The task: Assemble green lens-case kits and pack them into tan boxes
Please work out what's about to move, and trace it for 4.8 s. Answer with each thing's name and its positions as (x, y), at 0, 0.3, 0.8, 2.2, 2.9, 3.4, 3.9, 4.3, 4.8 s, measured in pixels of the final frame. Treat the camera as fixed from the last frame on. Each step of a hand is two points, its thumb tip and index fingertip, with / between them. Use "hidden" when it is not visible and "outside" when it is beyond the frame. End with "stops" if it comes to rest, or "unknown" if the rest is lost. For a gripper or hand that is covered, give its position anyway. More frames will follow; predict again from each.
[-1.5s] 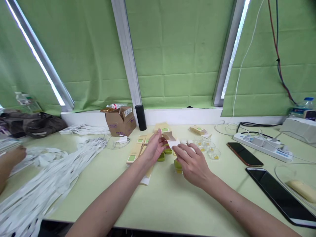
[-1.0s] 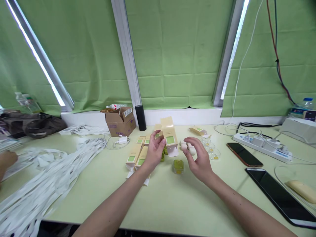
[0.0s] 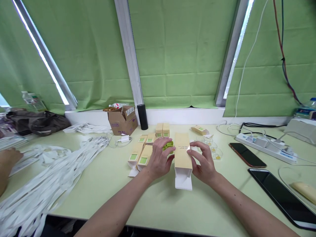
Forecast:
tan box with green label: (183, 158) (185, 160) (180, 142) (178, 144) (180, 145) (178, 143) stops
left hand: (172, 155)/(176, 149) (172, 156)/(176, 146) (177, 154)/(172, 141) (177, 151)/(176, 144) (179, 160)/(179, 140) (178, 154)/(176, 141) (176, 151)/(174, 143) stops
right hand: (192, 155)/(187, 152) (188, 159)/(187, 146) (186, 151)/(189, 140) (184, 153)/(182, 142) (184, 148)/(184, 141) (185, 151)/(182, 141) (183, 155)/(181, 143) stops

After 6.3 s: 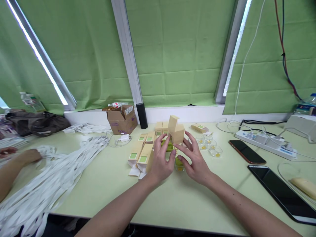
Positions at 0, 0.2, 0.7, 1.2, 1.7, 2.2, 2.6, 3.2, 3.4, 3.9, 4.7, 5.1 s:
tan box with green label: (177, 132) (171, 132) (162, 137) (171, 145) (178, 159) (179, 159) stops
clear lens case with green lid: (180, 164) (180, 164) (180, 164) (186, 157) (188, 155) (190, 139) (182, 145) (183, 146) (183, 147) (179, 155) (177, 158) (177, 158)
left hand: (175, 150)/(172, 136) (171, 146)/(171, 136) (166, 141)/(159, 134) (171, 151)/(168, 140) (175, 164)/(175, 150) (177, 152)/(178, 152) (177, 153)/(180, 148) (172, 154)/(176, 141) stops
right hand: (180, 156)/(174, 144) (180, 160)/(171, 148) (183, 159)/(179, 152) (189, 160)/(185, 150) (192, 157)/(188, 151) (192, 138)/(193, 135) (185, 144)/(184, 140) (186, 146)/(185, 142) (185, 149)/(184, 144) (182, 158)/(179, 153) (179, 154)/(177, 156) (179, 153)/(177, 155)

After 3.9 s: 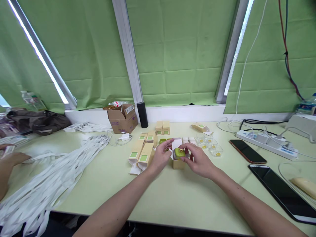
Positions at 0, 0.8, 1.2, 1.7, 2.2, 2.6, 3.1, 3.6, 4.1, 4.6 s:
left hand: (171, 154)/(175, 140) (171, 155)/(175, 140) (171, 155)/(175, 140) (175, 152)/(175, 140) (178, 155)/(176, 141) (177, 154)/(176, 142) (178, 154)/(172, 142) (178, 153)/(176, 149) (175, 155)/(176, 152) (175, 157)/(176, 155)
right hand: (182, 157)/(179, 152) (179, 153)/(177, 156) (179, 152)/(177, 154) (186, 149)/(187, 144) (182, 151)/(184, 145) (181, 152)/(183, 146) (181, 152)/(182, 148) (184, 149)/(185, 147) (183, 152)/(182, 150) (185, 155)/(184, 155)

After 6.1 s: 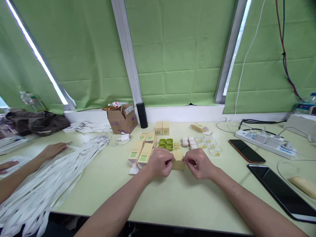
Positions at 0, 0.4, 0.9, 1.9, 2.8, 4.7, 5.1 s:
tan box with green label: (179, 161) (179, 160) (180, 162) (180, 162) (177, 132) hidden (173, 125)
left hand: (170, 163)/(173, 166) (167, 155)/(173, 151) (169, 157)/(172, 161) (173, 154)/(176, 150) (175, 136)/(182, 127) unknown
right hand: (187, 163)/(187, 166) (188, 161)/(184, 156) (187, 152)/(188, 153) (191, 163)/(189, 164) (189, 163)/(188, 163) stops

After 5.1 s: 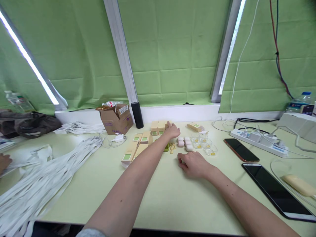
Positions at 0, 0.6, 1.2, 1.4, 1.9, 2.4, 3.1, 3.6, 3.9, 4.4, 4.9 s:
green square lid: (157, 155) (157, 155) (157, 155) (157, 155) (160, 151) (163, 152) (168, 150) (171, 151) (172, 152) (161, 145) (162, 145)
left hand: (181, 130)/(176, 126) (161, 138)/(163, 138) (155, 158)/(152, 161) (152, 158)/(152, 162) (150, 160)/(155, 162) (163, 154)/(165, 156) (165, 152)/(169, 153) (170, 155)/(171, 156) (170, 158)/(169, 143) (165, 151)/(163, 138) (164, 152)/(161, 138)
right hand: (183, 164)/(182, 164) (182, 164)/(182, 165) (182, 164)/(182, 165) (182, 164)/(182, 165) (183, 164)/(182, 165) (180, 156)/(178, 154) (175, 157)/(175, 143) (174, 155)/(173, 146) (173, 155)/(173, 146) (175, 153)/(172, 151) (170, 162)/(167, 156)

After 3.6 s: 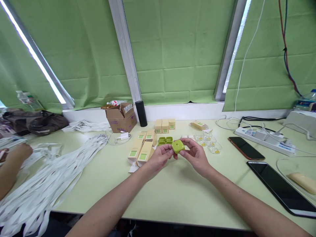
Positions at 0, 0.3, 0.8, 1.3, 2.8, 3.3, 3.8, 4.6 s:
green square lid: (178, 146) (178, 147) (168, 141) (168, 141) (172, 143) (175, 147) (177, 149) (178, 152)
small yellow plastic piece: (176, 149) (176, 149) (176, 149) hidden (187, 138) (182, 145) (179, 147) (178, 151)
left hand: (176, 151)/(177, 152) (175, 154)/(175, 139) (171, 147)/(169, 135) (170, 147)/(167, 135) (171, 144)/(175, 141) (173, 147)/(179, 145) (174, 149)/(180, 144) (177, 152)/(182, 146)
right hand: (180, 150)/(179, 142) (179, 150)/(179, 143) (180, 150)/(177, 148) (175, 159)/(172, 153) (189, 138)/(187, 139) (183, 146)/(181, 146) (182, 148)/(178, 148) (182, 151)/(177, 151)

